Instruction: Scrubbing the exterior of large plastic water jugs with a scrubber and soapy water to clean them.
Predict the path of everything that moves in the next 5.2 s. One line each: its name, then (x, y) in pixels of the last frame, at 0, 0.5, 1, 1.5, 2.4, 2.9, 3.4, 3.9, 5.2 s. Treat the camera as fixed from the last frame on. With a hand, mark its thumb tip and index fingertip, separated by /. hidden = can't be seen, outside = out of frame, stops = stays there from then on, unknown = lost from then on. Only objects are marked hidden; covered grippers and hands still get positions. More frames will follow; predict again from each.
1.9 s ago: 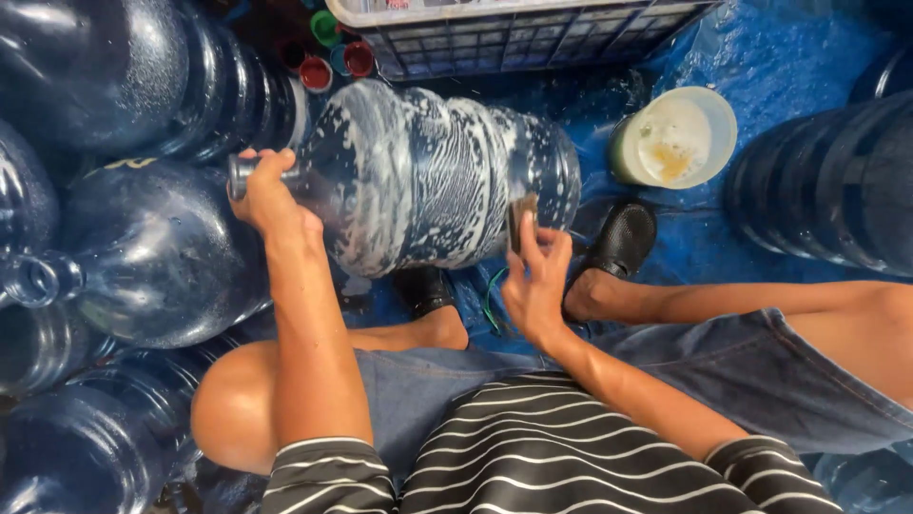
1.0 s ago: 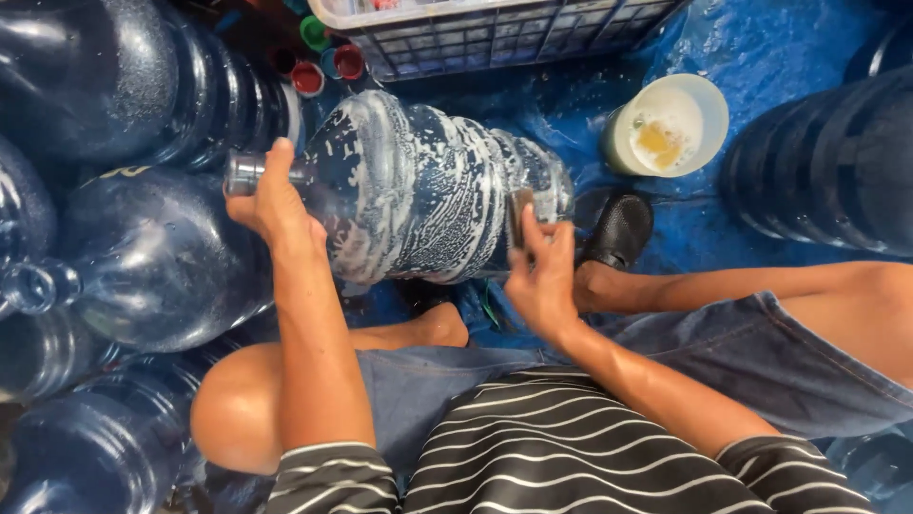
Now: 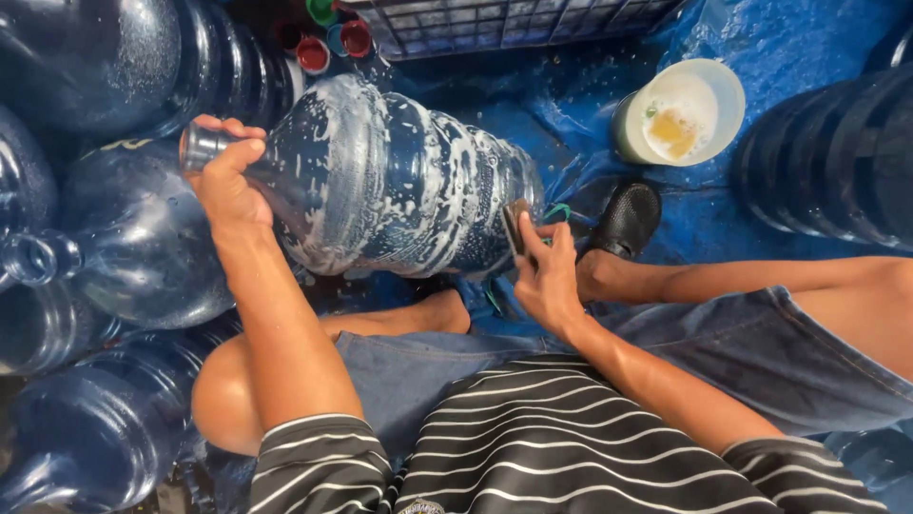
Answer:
large soapy blue water jug: (392, 181) (379, 186) (385, 198) (390, 192) (391, 199) (394, 204) (390, 200) (394, 207) (401, 176)
small scrub brush: (518, 228) (515, 198) (521, 199) (499, 231) (511, 186) (510, 232) (518, 180) (511, 197) (539, 160)
left hand: (266, 149)/(215, 128) (274, 150)/(222, 118) (276, 146)/(226, 128) (263, 152)/(221, 131) (295, 173)/(249, 141) (267, 178)/(228, 145) (275, 131)/(230, 123) (290, 155)/(242, 132) (260, 142)/(227, 162)
right hand: (519, 256)/(522, 210) (515, 228)/(517, 184) (522, 226)/(524, 185) (511, 267)/(498, 221) (511, 211)/(515, 174) (514, 267)/(509, 223) (529, 209)/(519, 168) (527, 225)/(512, 185) (534, 191)/(540, 149)

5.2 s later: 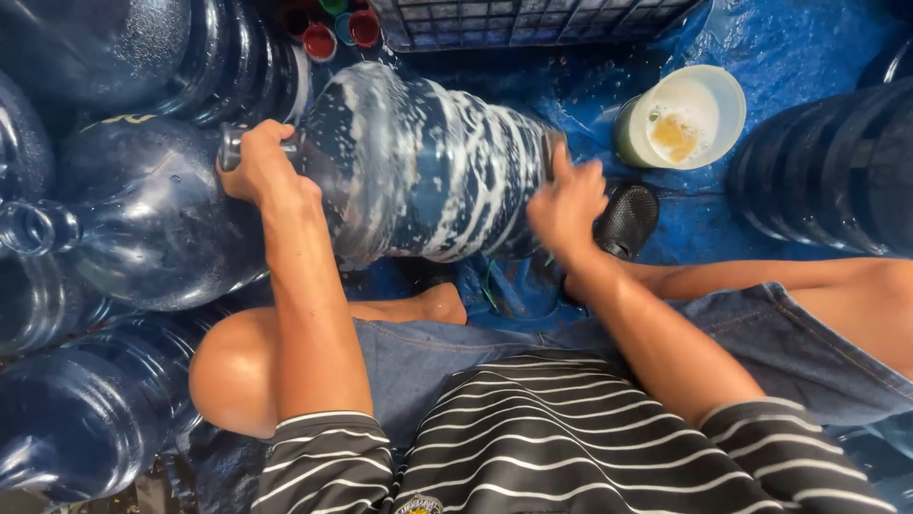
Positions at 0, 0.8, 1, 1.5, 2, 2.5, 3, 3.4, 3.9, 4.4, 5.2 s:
large soapy blue water jug: (414, 166) (432, 143) (456, 143) (591, 134) (459, 83) (532, 142) (532, 148) (537, 117) (561, 120) (539, 111) (529, 107)
small scrub brush: (552, 157) (567, 213) (703, 168) (802, 51) (618, 7) (690, 101) (715, 113) (756, 130) (599, 172) (655, 176) (639, 184)
left hand: (276, 122)/(241, 141) (264, 85)/(269, 98) (211, 111)/(236, 131) (420, 163)/(450, 185) outside (464, 115)/(429, 34) (480, 108)/(486, 49) (540, 120)/(523, 29) (585, 129)/(595, 55) (556, 107)/(565, 42) (550, 112)/(560, 47)
right hand: (546, 189)/(554, 147) (564, 242)/(571, 210) (695, 189)/(696, 162) (804, 107)/(804, 38) (646, 25)/outside (715, 123)/(710, 114) (667, 156)/(688, 172) (790, 167)/(777, 97) (620, 223)/(605, 167) (653, 201)/(658, 181) (620, 214)/(650, 189)

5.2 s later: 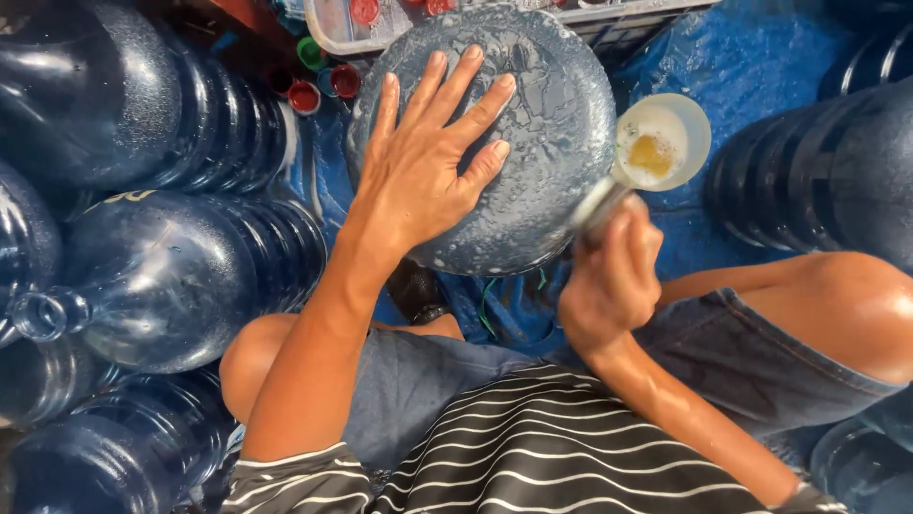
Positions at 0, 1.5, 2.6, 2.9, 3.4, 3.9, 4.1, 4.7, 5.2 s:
large soapy blue water jug: (484, 143) (485, 149) (480, 150) (469, 143) (462, 145) (465, 142) (468, 145) (477, 147) (484, 153)
small scrub brush: (601, 208) (533, 217) (524, 229) (496, 242) (585, 186) (577, 178) (526, 231) (555, 176) (579, 155)
left hand: (504, 146)/(507, 82) (509, 160)/(530, 126) (491, 156)/(528, 123) (486, 139)/(507, 101) (482, 133)/(498, 91) (483, 152)/(510, 117) (492, 149)/(510, 125) (508, 155)/(524, 140) (514, 171)/(529, 152)
right hand: (588, 237)/(609, 215) (563, 258)/(536, 217) (579, 259)/(532, 222) (543, 275)/(507, 237) (568, 223)/(587, 186) (596, 199)/(589, 171) (557, 256)/(532, 229) (599, 219)/(557, 177) (624, 201)/(593, 150)

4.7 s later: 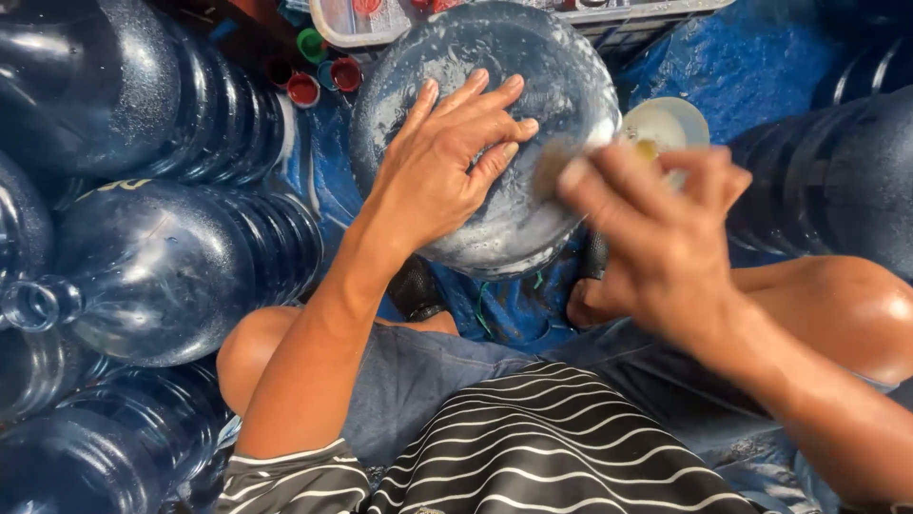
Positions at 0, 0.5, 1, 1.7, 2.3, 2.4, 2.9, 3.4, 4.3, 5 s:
large soapy blue water jug: (485, 141) (492, 147) (494, 151) (494, 151) (478, 144) (478, 147) (465, 141) (485, 151) (490, 169) (471, 155)
small scrub brush: (564, 171) (589, 151) (537, 262) (565, 190) (570, 245) (605, 199) (547, 241) (626, 154) (614, 170) (596, 219)
left hand: (517, 150)/(532, 135) (522, 166)/(538, 148) (522, 166)/(538, 151) (509, 159)/(541, 123) (509, 156)/(531, 116) (510, 157)/(533, 118) (496, 143)/(519, 101) (506, 165)/(544, 141) (510, 179)/(541, 133) (511, 165)/(530, 111)
right hand: (607, 216)/(567, 173) (633, 199)/(603, 145) (560, 301)/(538, 264) (594, 253)/(574, 187) (560, 255)/(579, 247) (580, 234)/(614, 193) (535, 260)/(544, 243) (650, 201)/(628, 144) (638, 213)/(623, 175) (572, 252)/(600, 219)

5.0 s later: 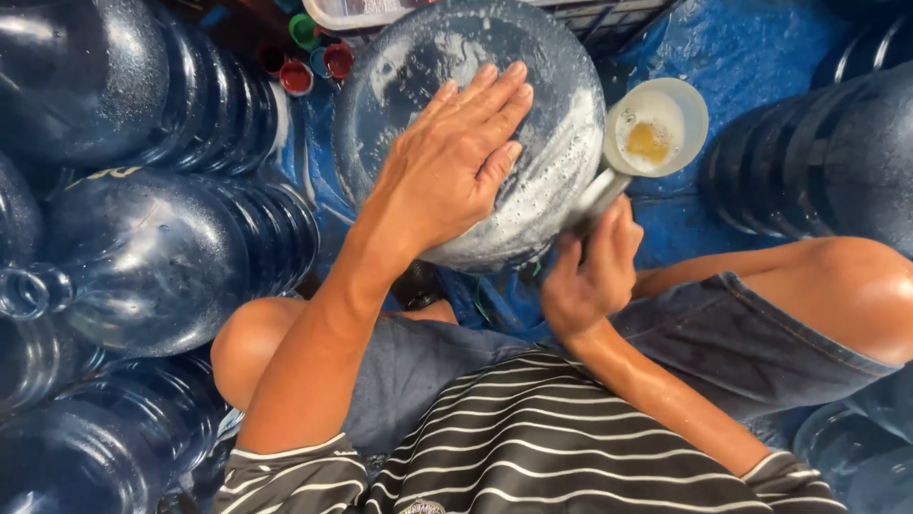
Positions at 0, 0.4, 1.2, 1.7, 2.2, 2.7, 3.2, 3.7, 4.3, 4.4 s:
large soapy blue water jug: (469, 137) (463, 132) (485, 148) (470, 150) (460, 140) (457, 141) (469, 160) (483, 165) (486, 169) (485, 172)
small scrub brush: (596, 203) (572, 220) (625, 106) (590, 235) (552, 248) (592, 185) (562, 235) (599, 173) (575, 173) (535, 255)
left hand: (511, 147)/(530, 91) (506, 145)/(530, 91) (512, 175)/(548, 123) (502, 167)/(533, 109) (503, 145)/(524, 85) (502, 141)/(520, 86) (507, 171)/(534, 120) (521, 178)/(553, 135) stops
right hand: (572, 237)/(601, 202) (561, 237)/(562, 220) (668, 137)/(612, 104) (590, 255)/(586, 232) (561, 257)/(571, 244) (583, 225)/(597, 183) (605, 290)/(554, 237) (558, 266)/(599, 175) (570, 288)/(570, 174) (583, 289)/(520, 250)

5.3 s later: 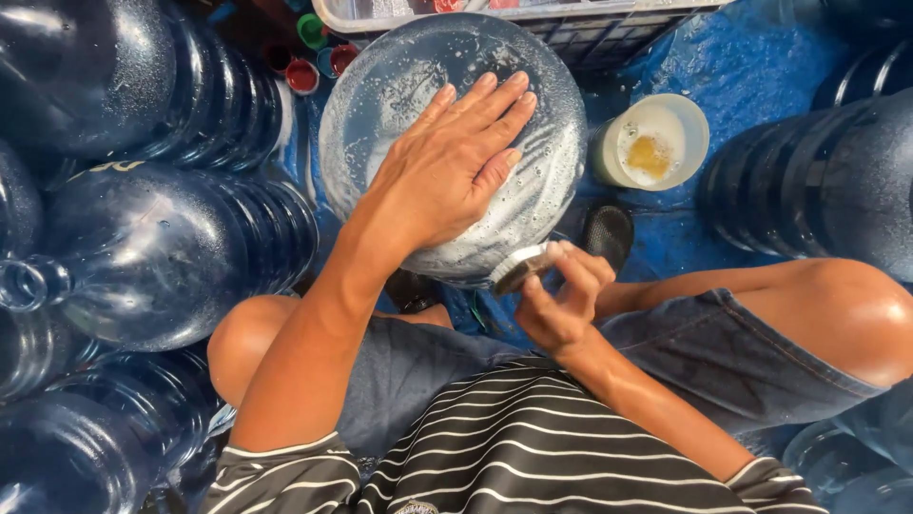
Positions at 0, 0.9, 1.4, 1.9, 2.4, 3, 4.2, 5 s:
large soapy blue water jug: (454, 150) (461, 155) (469, 164) (452, 155) (442, 155) stops
small scrub brush: (522, 267) (575, 178) (601, 154) (535, 265) (530, 251) (595, 167) (577, 201) (539, 211)
left hand: (511, 155)/(532, 101) (515, 167)/(543, 141) (514, 180)/(544, 134) (494, 150)/(517, 102) (485, 144)/(505, 97) (492, 164)/(520, 131) (484, 160)/(509, 129) (496, 170)/(519, 143)
right hand: (525, 272)/(521, 277) (602, 226)/(569, 184) (650, 187)/(591, 147) (538, 273)/(540, 270) (531, 254)/(526, 255) (582, 213)/(602, 158) (562, 238)/(581, 202) (547, 242)/(539, 216)

